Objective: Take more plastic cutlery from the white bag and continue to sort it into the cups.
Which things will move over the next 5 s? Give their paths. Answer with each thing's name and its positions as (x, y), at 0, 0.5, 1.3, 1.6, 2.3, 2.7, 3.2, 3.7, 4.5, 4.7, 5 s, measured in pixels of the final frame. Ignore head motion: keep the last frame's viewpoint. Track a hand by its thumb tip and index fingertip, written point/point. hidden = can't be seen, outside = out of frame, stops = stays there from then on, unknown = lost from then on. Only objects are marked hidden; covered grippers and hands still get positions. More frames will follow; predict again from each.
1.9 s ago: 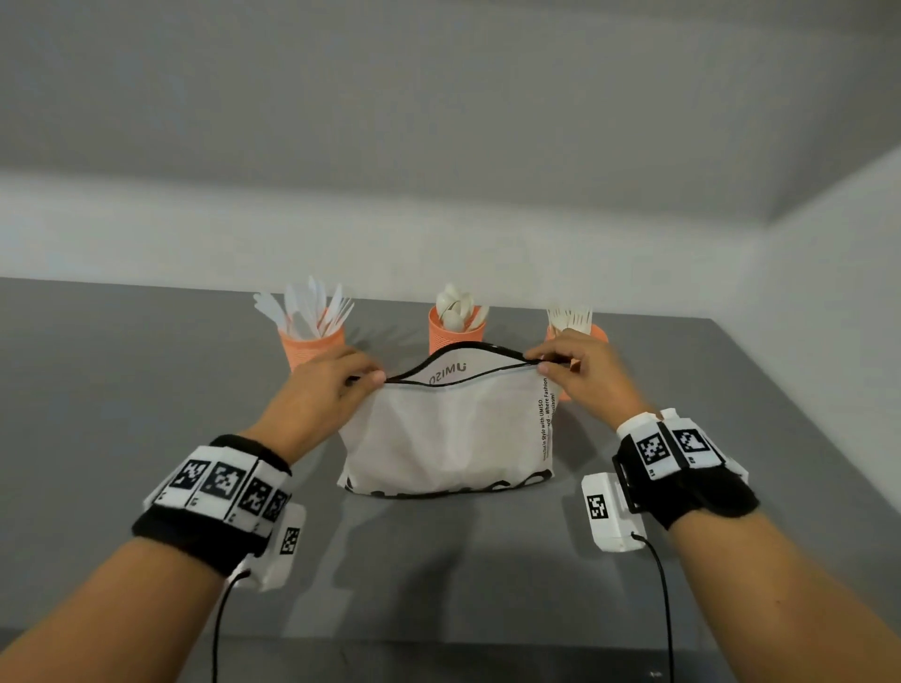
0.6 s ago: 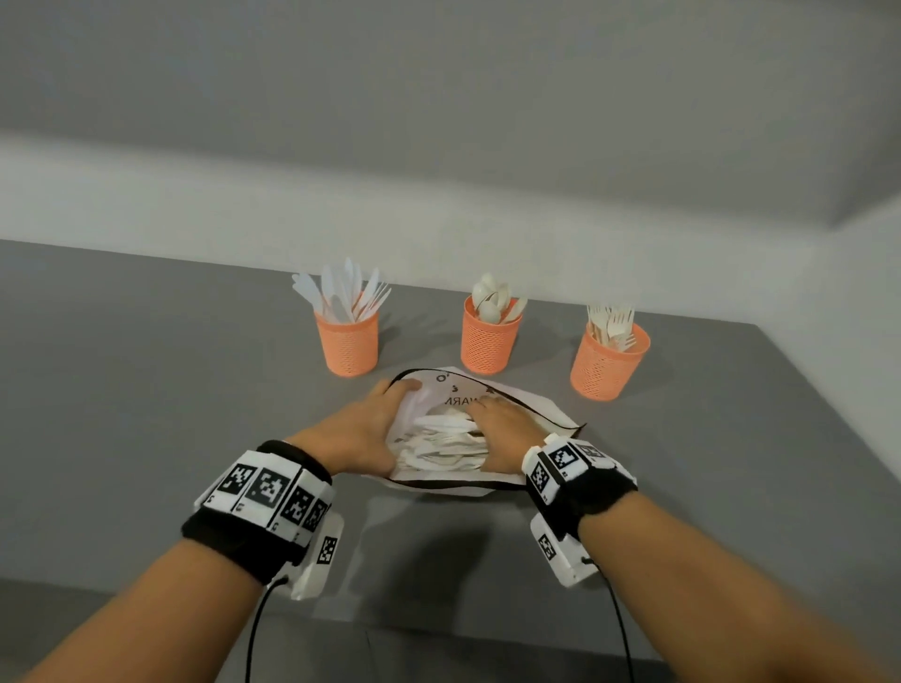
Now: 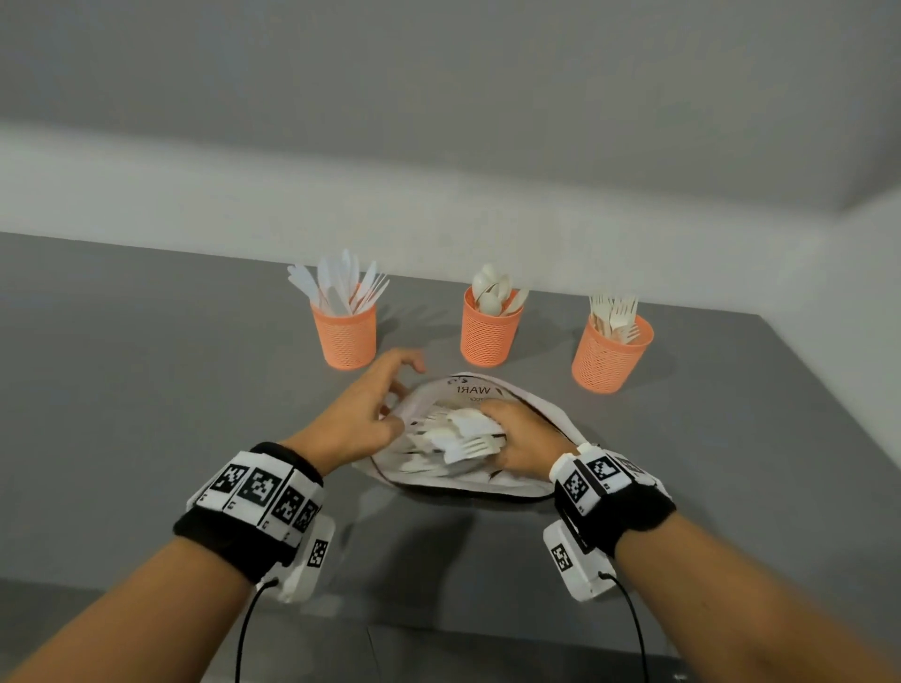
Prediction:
white zip bag with black trim: (472, 439) (458, 469) (398, 435) stops
bunch of mixed white plastic cutlery: (462, 437) (582, 365) (534, 384) (549, 373) (575, 378) (592, 384) (618, 377) (622, 375) (621, 376) (638, 376) (658, 378)
small bunch of white plastic knives: hidden hidden hidden hidden hidden (548, 332) (599, 332) (590, 332) (552, 334) (550, 324) (577, 330)
left hand: (397, 423)/(431, 371) (528, 542)/(522, 477) (506, 369)/(503, 391) (538, 353)/(522, 362) (558, 345)/(557, 369) (549, 342)/(560, 352) (625, 359)/(612, 366) (605, 339)/(618, 340) (554, 305)/(566, 318) (564, 291)/(570, 307) (612, 306)/(625, 319)
right hand: (473, 462)/(461, 427) (551, 399)/(547, 380) (499, 395)/(496, 375) (506, 390)/(498, 358) (531, 384)/(536, 345) (554, 401)/(553, 361) (577, 384)/(595, 331) (582, 398)/(597, 337) (590, 370)/(586, 354) (599, 370)/(604, 362) (629, 371)/(610, 368)

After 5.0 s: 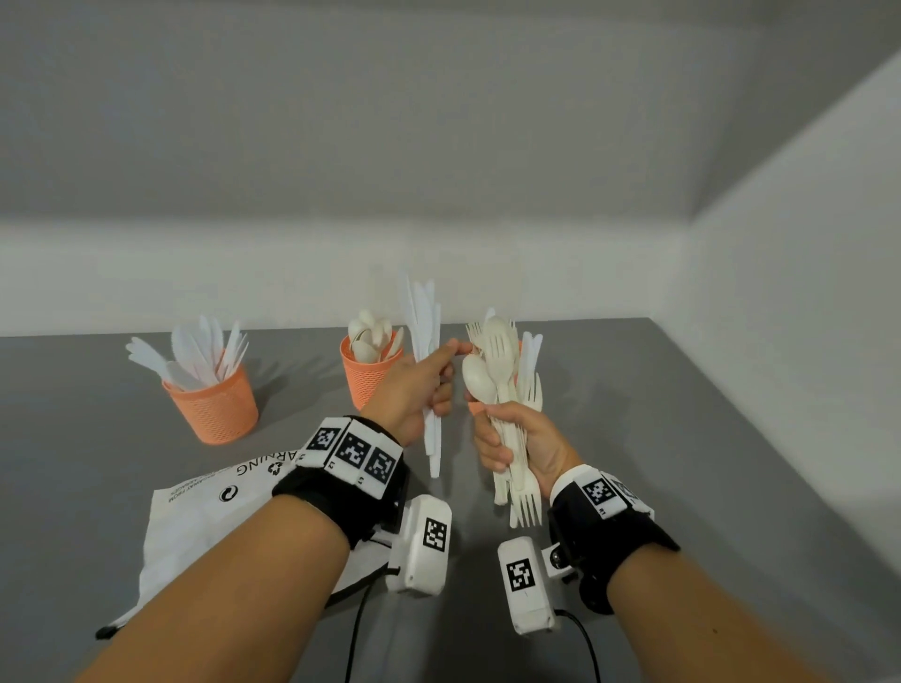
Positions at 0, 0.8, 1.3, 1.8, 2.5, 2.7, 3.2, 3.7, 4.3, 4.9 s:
bunch of mixed white plastic cutlery: (510, 411) (503, 391) (423, 373) (373, 371) (372, 343) (378, 347) (369, 350) (387, 334) (475, 342) (563, 391)
small bunch of white plastic knives: (427, 373) (434, 328) (338, 247) (190, 246) (209, 338) (213, 355) hidden hidden hidden hidden
white plastic knife: hidden hidden hidden hidden hidden hidden hidden (408, 434) (408, 434) (526, 493)
left hand: (458, 343)/(471, 355) (467, 325)/(468, 339) (361, 278)/(355, 291) (207, 223)/(222, 240) (225, 306)/(227, 320) (223, 332)/(224, 346) (390, 330)/(371, 358) (372, 307)/(364, 304) (445, 456)/(433, 472) (531, 504)/(523, 492)
right hand: (478, 409)/(466, 407) (476, 389)/(452, 393) (395, 377)/(396, 379) (349, 383)/(348, 377) (345, 349)/(353, 353) (353, 352)/(355, 353) (369, 339)/(366, 333) (368, 341)/(382, 293) (459, 350)/(477, 306) (546, 405)/(562, 359)

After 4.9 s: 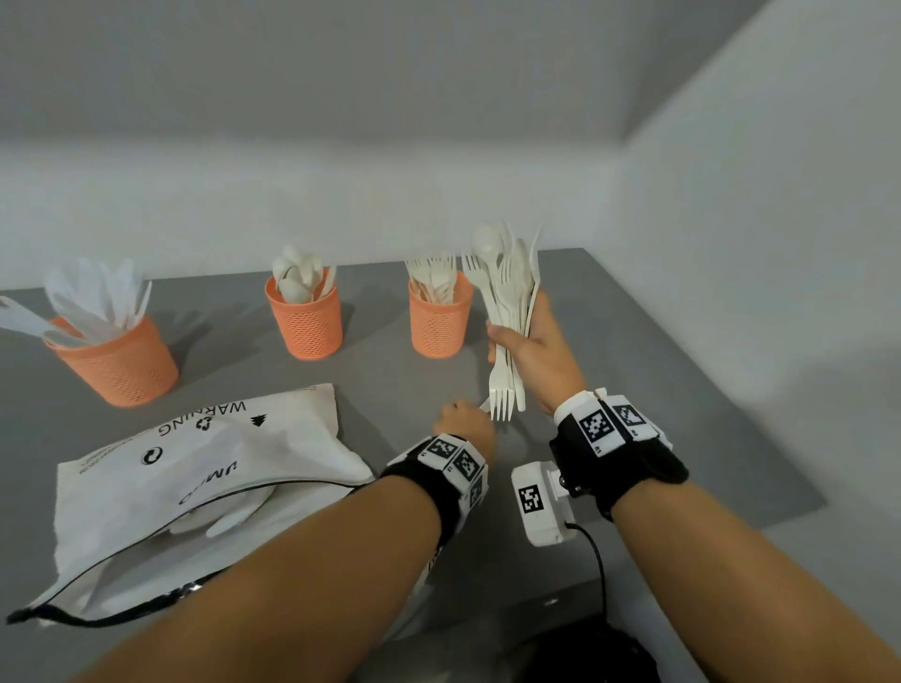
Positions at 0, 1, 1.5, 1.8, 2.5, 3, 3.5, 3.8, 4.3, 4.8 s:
bunch of mixed white plastic cutlery: (507, 314) (470, 331) (380, 292) (304, 283) (290, 279) (240, 272) (188, 243) (212, 259) (230, 263) (243, 275)
white plastic knife: hidden (433, 499) (239, 346) (18, 210) hidden hidden hidden hidden hidden hidden
white plastic knife: (476, 418) (430, 494) (232, 340) (21, 218) hidden hidden hidden hidden hidden hidden
small bunch of white plastic forks: hidden hidden hidden hidden hidden hidden (247, 274) (281, 265) (307, 275) (275, 254)
left hand: (481, 428)/(473, 419) (427, 504)/(418, 496) (264, 314)/(267, 333) (28, 214)/(45, 206) (108, 261)/(42, 221) (266, 239)/(288, 251) (199, 210)/(197, 211) (228, 236)/(230, 238) (249, 241)/(259, 241) (263, 258)/(276, 251)
right hand: (491, 329)/(505, 282) (455, 348)/(466, 294) (359, 304)/(366, 250) (286, 300)/(288, 234) (273, 293)/(277, 245) (219, 275)/(221, 292) (296, 296)/(287, 293) (310, 237)/(311, 238) (255, 271)/(258, 260) (272, 254)/(278, 261)

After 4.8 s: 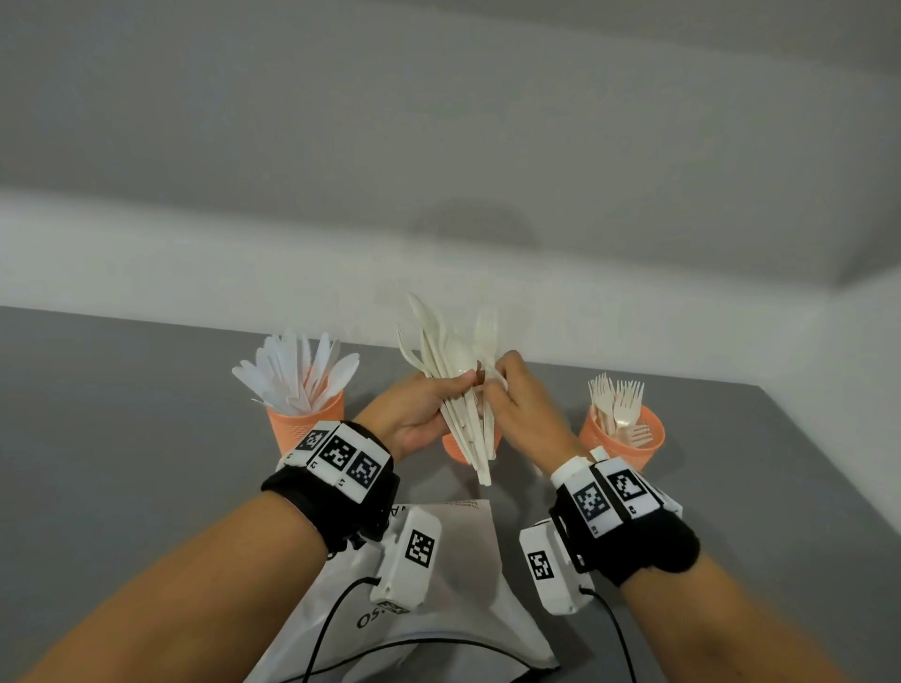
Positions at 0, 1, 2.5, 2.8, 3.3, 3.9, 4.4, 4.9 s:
bunch of mixed white plastic cutlery: (453, 387) (494, 395) (523, 382) (517, 390) (504, 390) (527, 396) (531, 393) (530, 377)
small bunch of white plastic forks: (490, 373) (533, 383) hidden hidden hidden hidden hidden hidden
white plastic fork: hidden hidden hidden hidden (634, 344) (629, 407) hidden hidden
white plastic fork: hidden hidden hidden hidden hidden hidden (546, 402) (633, 412)
left hand: (475, 374)/(491, 371) (515, 380)/(533, 402) (549, 389)/(558, 398) (537, 396)/(545, 402) (527, 386)/(547, 391) (550, 397)/(546, 410) (553, 402)/(580, 390) (543, 385)/(555, 379)
right hand: (488, 373)/(491, 381) (521, 369)/(511, 375) (542, 364)/(538, 369) (525, 372)/(532, 381) (631, 342)/(649, 304) (623, 373)/(613, 370) (551, 375)/(558, 391) (641, 384)/(640, 387)

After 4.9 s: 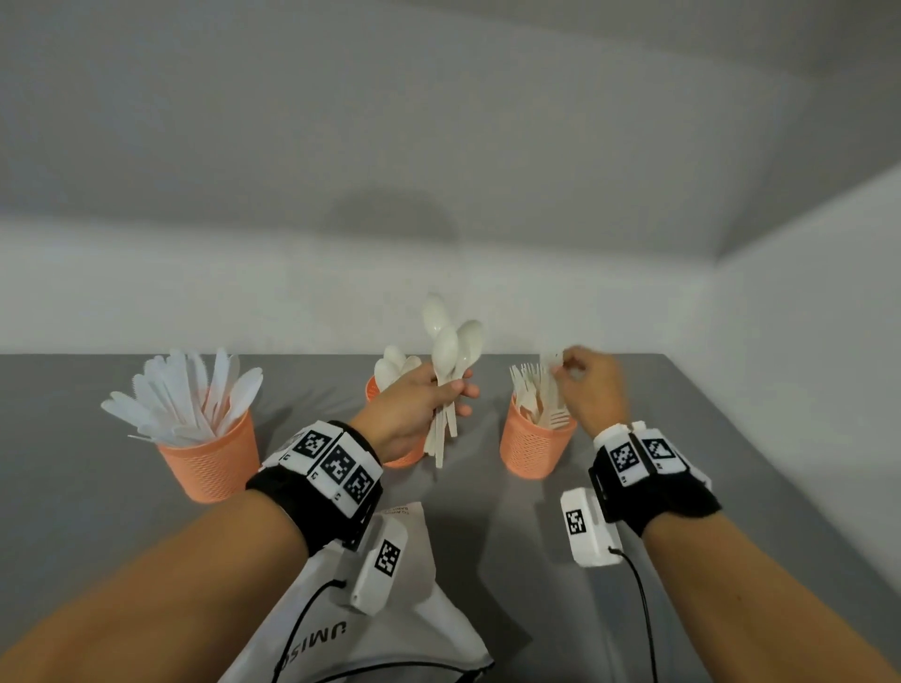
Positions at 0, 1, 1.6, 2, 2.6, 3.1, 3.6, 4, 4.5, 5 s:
white zip bag with black trim: (359, 620) (359, 620) (359, 620) (359, 620) (329, 657) outside outside outside (279, 633) (337, 609)
bunch of white plastic spoons, forks and knives: hidden hidden hidden hidden (309, 640) (300, 634) (282, 645) (282, 632) (325, 590) (366, 573)

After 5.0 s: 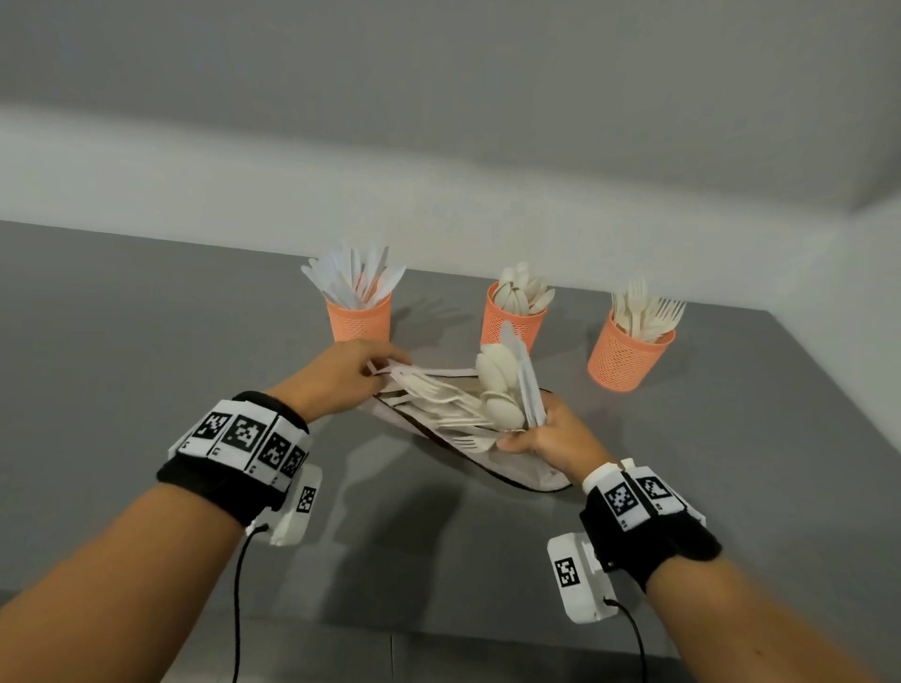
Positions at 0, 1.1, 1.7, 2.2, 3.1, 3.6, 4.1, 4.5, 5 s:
white zip bag with black trim: (465, 425) (459, 449) (445, 467) stops
bunch of white plastic spoons, forks and knives: (496, 394) (603, 350) (505, 378) (467, 374) (379, 330) (313, 305) (268, 307) (281, 305) (312, 304)
thin stack of white plastic knives: hidden hidden hidden hidden (429, 317) (446, 262) (368, 255) hidden hidden
left hand: (385, 375)/(412, 361) (512, 535)/(515, 465) (465, 351)/(497, 355) (504, 375)/(501, 364) (417, 307)/(421, 308) (347, 287)/(348, 299) (313, 300)/(315, 307) (325, 294)/(334, 294) (345, 292)/(357, 290)
right hand: (495, 445)/(490, 405) (578, 390)/(576, 374) (495, 421)/(482, 406) (448, 424)/(434, 400) (416, 324)/(407, 319) (422, 246)/(420, 250) (351, 227)/(364, 222) (352, 226)/(369, 203) (329, 283)/(335, 300)

